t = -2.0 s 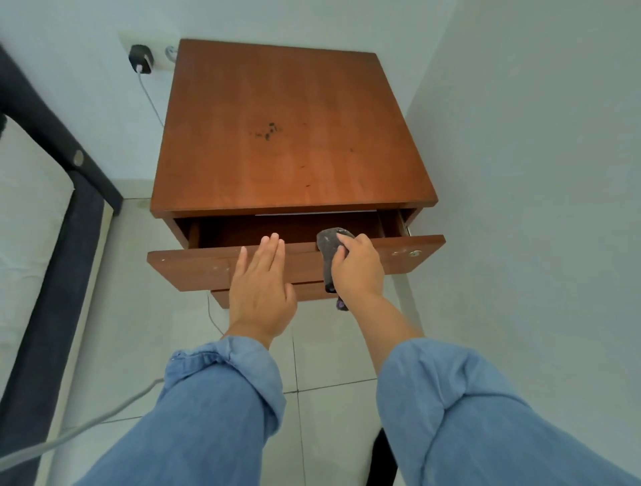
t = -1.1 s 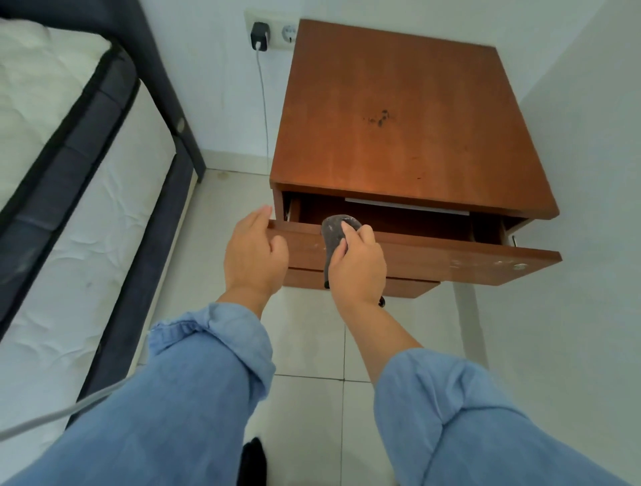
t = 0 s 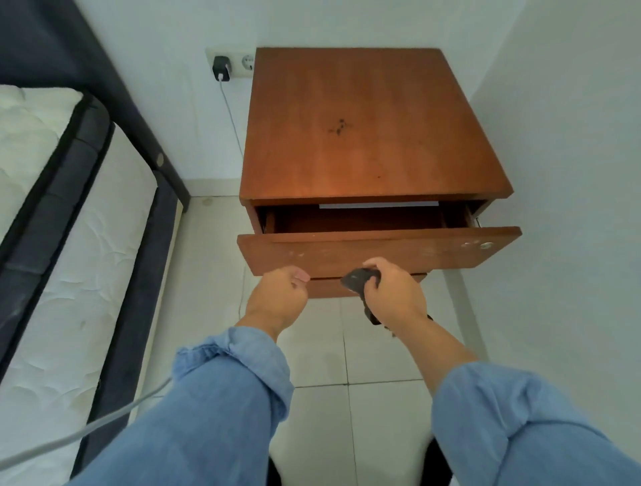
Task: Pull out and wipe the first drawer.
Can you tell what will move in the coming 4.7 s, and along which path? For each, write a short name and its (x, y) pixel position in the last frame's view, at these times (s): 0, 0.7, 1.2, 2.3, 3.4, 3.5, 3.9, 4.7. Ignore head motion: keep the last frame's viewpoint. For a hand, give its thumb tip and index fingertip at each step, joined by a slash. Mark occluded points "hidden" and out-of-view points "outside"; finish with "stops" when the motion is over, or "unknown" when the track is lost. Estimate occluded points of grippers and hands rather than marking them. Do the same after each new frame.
dark grey cloth: (362, 284) (409, 255) (396, 238) (490, 217) (450, 219) (432, 222) (397, 252) (376, 245)
wooden drawer with lock: (376, 252) (381, 245) (372, 224) (367, 239) stops
left hand: (293, 287)/(310, 279) (340, 247)/(349, 241) (348, 238)/(352, 227) (393, 235)/(406, 202) (390, 225)/(401, 190) (391, 225)/(403, 190) (389, 229)/(402, 192) (362, 233)/(372, 194)
right hand: (374, 275)/(365, 264) (417, 243)/(411, 241) (406, 232)/(400, 225) (500, 232)/(516, 205) (458, 229)/(467, 207) (438, 233)/(446, 214) (409, 256)/(402, 239) (386, 253)/(379, 236)

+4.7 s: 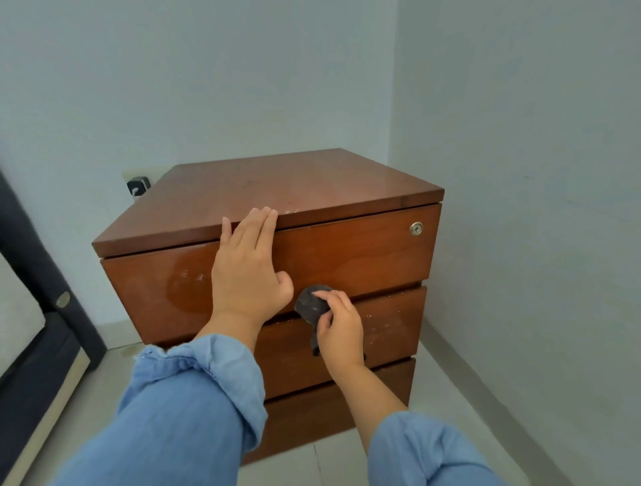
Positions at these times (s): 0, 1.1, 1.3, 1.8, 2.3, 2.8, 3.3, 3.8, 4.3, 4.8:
dark grey cloth: (312, 306) (258, 301) (255, 248) (211, 332) (175, 258) (186, 350) (130, 281) (200, 344) (326, 197) (159, 238)
left hand: (275, 272)/(273, 214) (189, 305)/(193, 252) (163, 321)/(158, 266) (159, 326)/(156, 270) (144, 364)/(139, 305) (143, 407)/(142, 344) (159, 382)/(132, 328) (157, 401)/(152, 346) (225, 304)/(216, 241) (228, 332)/(228, 285)
right hand: (329, 314)/(313, 293) (276, 301)/(260, 280) (272, 250)/(265, 224) (234, 337)/(211, 317) (191, 281)/(178, 232) (215, 362)/(168, 337) (171, 308)/(120, 271) (223, 357)/(185, 328) (340, 188)/(329, 163) (174, 233)/(162, 210)

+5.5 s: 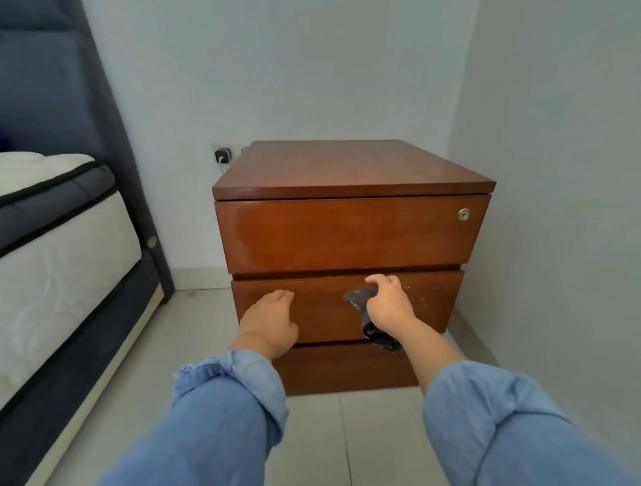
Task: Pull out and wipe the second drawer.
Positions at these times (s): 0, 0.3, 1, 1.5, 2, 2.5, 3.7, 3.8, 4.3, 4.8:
dark grey cloth: (365, 307) (375, 295) (378, 304) (421, 282) (451, 281) (399, 290) (319, 293) (319, 293) (279, 297) (233, 301)
plain wooden drawer: (343, 307) (348, 303) (347, 313) (351, 319) (343, 314) (359, 317) (352, 316) (351, 318) stops
left hand: (291, 318)/(292, 283) (303, 305)/(299, 269) (309, 291)/(302, 278) (352, 306)/(352, 270) (384, 322)/(372, 274) (347, 312)/(346, 269) (251, 318)/(242, 281) (251, 318)/(244, 282) (243, 330)/(226, 309) (234, 341)/(233, 312)
right hand: (379, 300)/(365, 280) (387, 296)/(386, 268) (388, 291)/(388, 279) (435, 271)/(423, 261) (467, 288)/(464, 269) (416, 295)/(409, 272) (335, 305)/(329, 275) (332, 306)/(329, 276) (292, 307)/(288, 278) (247, 307)/(234, 280)

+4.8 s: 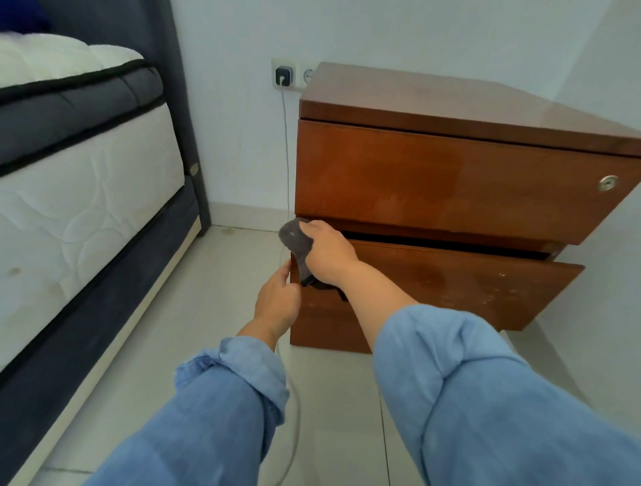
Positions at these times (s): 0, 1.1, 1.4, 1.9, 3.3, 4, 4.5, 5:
dark grey cloth: (297, 243) (438, 276) (425, 279) (348, 243) (322, 295) (388, 307) (422, 261) (395, 309)
plain wooden drawer: (421, 284) (412, 271) (404, 268) stops
left hand: (293, 287)/(291, 256) (360, 249)/(364, 249) (358, 261)/(360, 253) (313, 299)/(292, 272) (307, 322)/(292, 291) (355, 340)/(360, 301) (381, 337)/(373, 297) (378, 340)/(373, 299)
right hand: (314, 252)/(300, 220) (445, 257)/(439, 255) (437, 271)/(423, 261) (356, 259)/(339, 237) (332, 312)/(308, 297) (402, 322)/(377, 305) (434, 280)/(416, 250) (407, 334)/(383, 305)

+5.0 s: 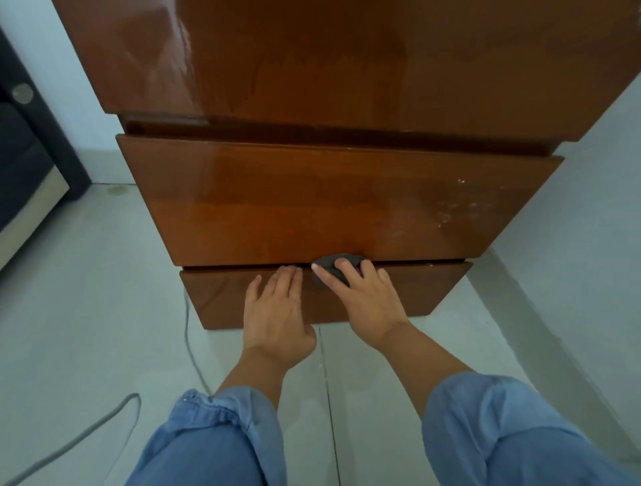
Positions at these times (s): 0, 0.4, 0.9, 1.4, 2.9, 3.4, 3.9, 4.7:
dark grey cloth: (335, 267) (413, 200) (403, 271) (479, 181) (538, 190) (442, 260) (452, 180) (407, 309)
left hand: (312, 313)/(302, 257) (361, 283)/(364, 221) (358, 294)/(359, 229) (368, 247)/(395, 178) (370, 257)/(393, 188) (378, 251)/(394, 188) (349, 267)/(376, 202) (342, 308)/(356, 252)
right hand: (354, 298)/(317, 263) (425, 219)/(425, 180) (424, 288)/(394, 266) (465, 192)/(509, 184) (535, 214)/(566, 169) (455, 270)/(432, 248) (474, 198)/(469, 157) (417, 313)/(404, 287)

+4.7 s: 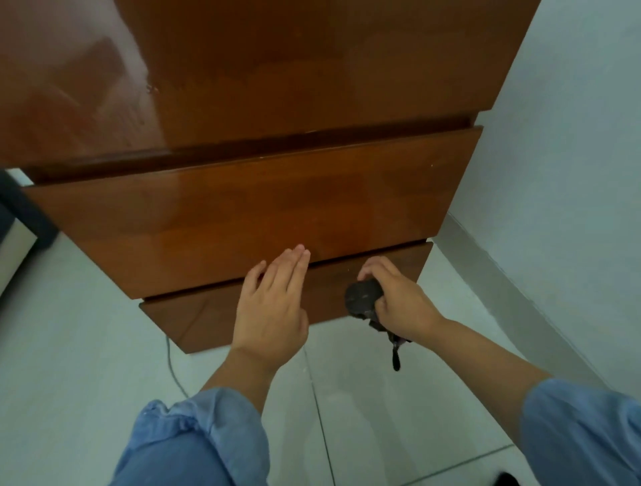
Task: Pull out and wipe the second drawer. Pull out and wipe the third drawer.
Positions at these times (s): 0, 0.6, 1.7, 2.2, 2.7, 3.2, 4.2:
dark grey cloth: (366, 301) (355, 293) (375, 285) (414, 259) (359, 270) (286, 288) (210, 308)
plain wooden drawer: (311, 294) (299, 295) (305, 303) (296, 305) (300, 304) (296, 304) (307, 303)
left hand: (296, 312)/(301, 255) (269, 307)/(261, 267) (306, 301)/(299, 270) (347, 315)/(326, 263) (309, 321)/(298, 269) (259, 342)/(235, 280) (151, 353)/(141, 323)
right hand: (376, 303)/(359, 280) (368, 288)/(353, 252) (393, 273)/(369, 258) (435, 266)/(420, 245) (360, 271)/(362, 255) (292, 313)/(288, 270) (213, 335)/(209, 284)

